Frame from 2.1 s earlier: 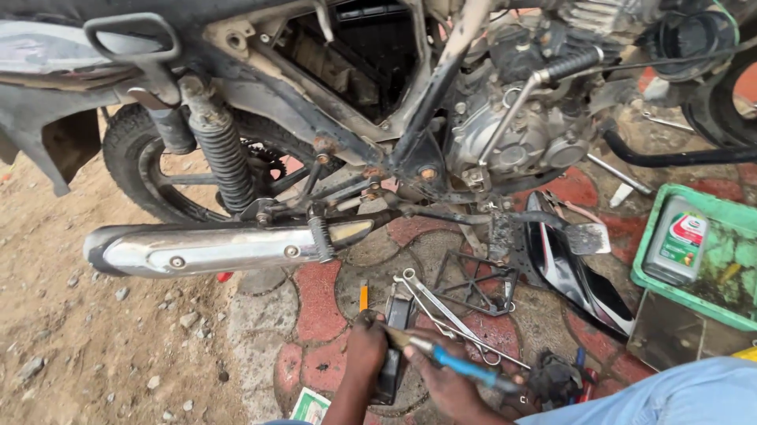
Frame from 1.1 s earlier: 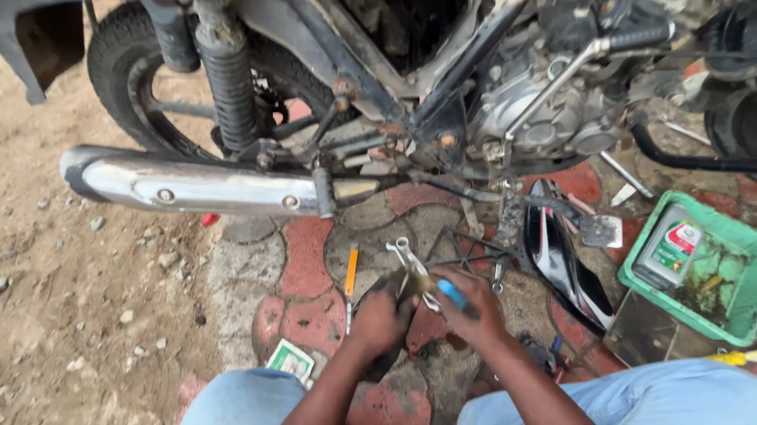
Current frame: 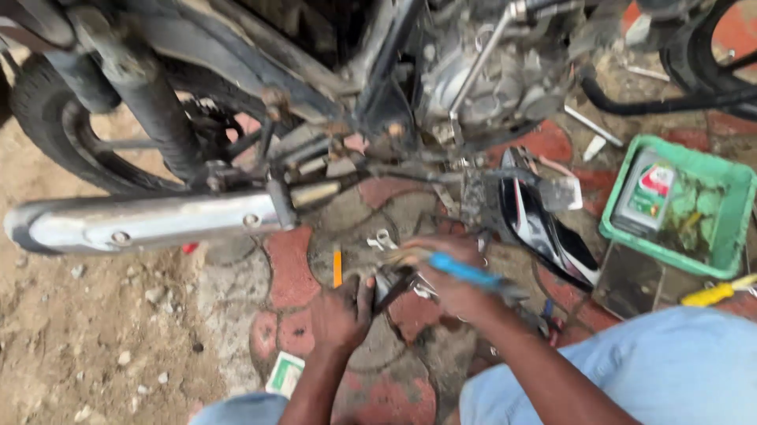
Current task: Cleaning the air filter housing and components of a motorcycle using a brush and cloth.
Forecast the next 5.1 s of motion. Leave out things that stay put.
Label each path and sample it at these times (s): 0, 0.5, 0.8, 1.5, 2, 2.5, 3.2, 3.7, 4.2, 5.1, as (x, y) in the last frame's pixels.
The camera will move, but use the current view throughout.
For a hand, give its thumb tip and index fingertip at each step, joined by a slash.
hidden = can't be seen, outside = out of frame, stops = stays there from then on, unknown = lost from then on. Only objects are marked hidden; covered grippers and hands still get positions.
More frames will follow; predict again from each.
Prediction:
blue-handled paintbrush: (450, 266) (460, 242) (453, 252) (431, 291) (455, 257) (497, 238) (506, 232) (447, 252) (472, 231) (486, 248)
black plastic air filter cover: (381, 292) (389, 288) (382, 286) (372, 286) (353, 280) (338, 288) (345, 290) (342, 286) (346, 287) (375, 291)
left hand: (365, 280)/(358, 291) (364, 283)/(357, 300) (366, 283)/(353, 299) (360, 275)/(351, 295) (306, 274)/(319, 299) (273, 267)/(305, 284) (279, 262)/(312, 266) (276, 262)/(314, 259) (286, 267)/(312, 293) (326, 283)/(360, 279)
right hand: (428, 247)/(423, 232) (434, 256)/(430, 247) (419, 260)/(412, 252) (405, 264)/(396, 246) (425, 249)/(421, 234) (437, 248)/(432, 236) (451, 238)/(446, 225) (437, 257)/(433, 243) (451, 245)/(452, 228) (442, 237)/(437, 222)

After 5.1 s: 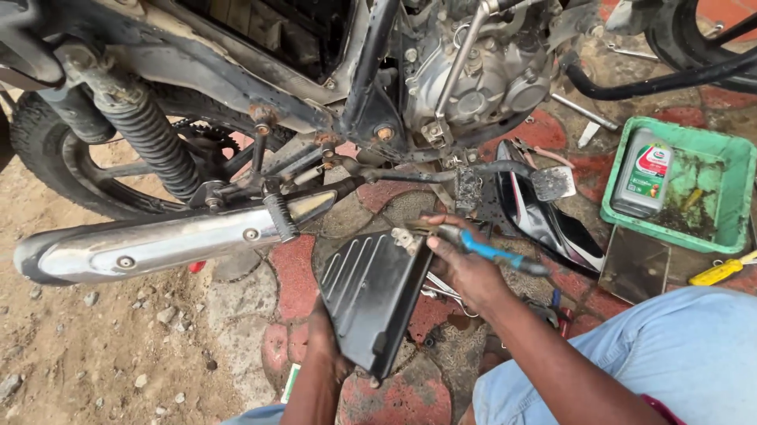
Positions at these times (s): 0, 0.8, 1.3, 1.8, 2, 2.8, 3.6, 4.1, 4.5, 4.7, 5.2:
blue-handled paintbrush: (478, 247) (453, 259) (375, 307) (407, 276) (364, 299) (411, 283) (395, 291) (388, 308) (385, 312) (386, 312) (393, 308)
black plastic air filter cover: (373, 297) (358, 293) (354, 284) (360, 291) (374, 299) (368, 308) (379, 310) (381, 318) (394, 301) (397, 292) (402, 283)
left hand: (325, 293)/(359, 287) (319, 281)/(324, 263) (297, 272)/(303, 250) (315, 276)/(314, 257) (321, 281)/(331, 259) (315, 273)/(330, 263) (355, 270)/(335, 257) (361, 275)/(343, 262) (363, 278)/(339, 259) (361, 276)/(342, 258) (372, 273)/(364, 259)
right hand: (434, 239)/(428, 225) (430, 249)/(414, 232) (370, 303)/(370, 292) (372, 293)/(376, 282) (356, 310)/(358, 295) (380, 292)/(378, 274) (379, 306)/(379, 289) (371, 317)/(371, 299) (372, 318)/(375, 297) (373, 318)/(375, 298) (380, 312)/(379, 297)

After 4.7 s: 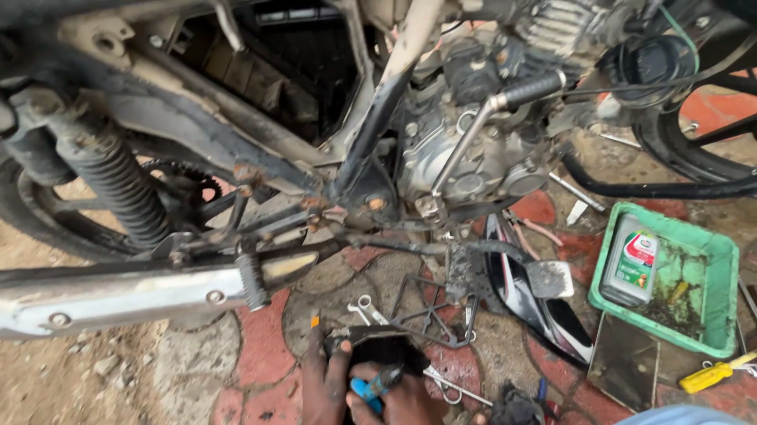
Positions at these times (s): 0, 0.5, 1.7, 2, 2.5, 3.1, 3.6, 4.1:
blue-handled paintbrush: (368, 391) (376, 383) (407, 338) (403, 365) (353, 398) (362, 394) (377, 382) (424, 347)
black plastic air filter cover: (381, 364) (386, 354) (356, 374) (348, 365) (344, 347) (330, 347) (327, 349) (361, 379)
left hand: (344, 345)/(325, 321) (355, 341)/(348, 324) (289, 331)/(319, 315) (275, 338)/(302, 324) (261, 353)/(290, 329) (245, 349)/(275, 337) (268, 335)/(273, 328) (295, 322)/(302, 337)
right hand: (353, 398)/(357, 373) (361, 387)/(361, 370) (375, 352)/(372, 328) (365, 383)/(365, 363) (345, 407)/(346, 382) (358, 399)/(356, 375) (363, 398)/(364, 376) (392, 358)/(392, 332)

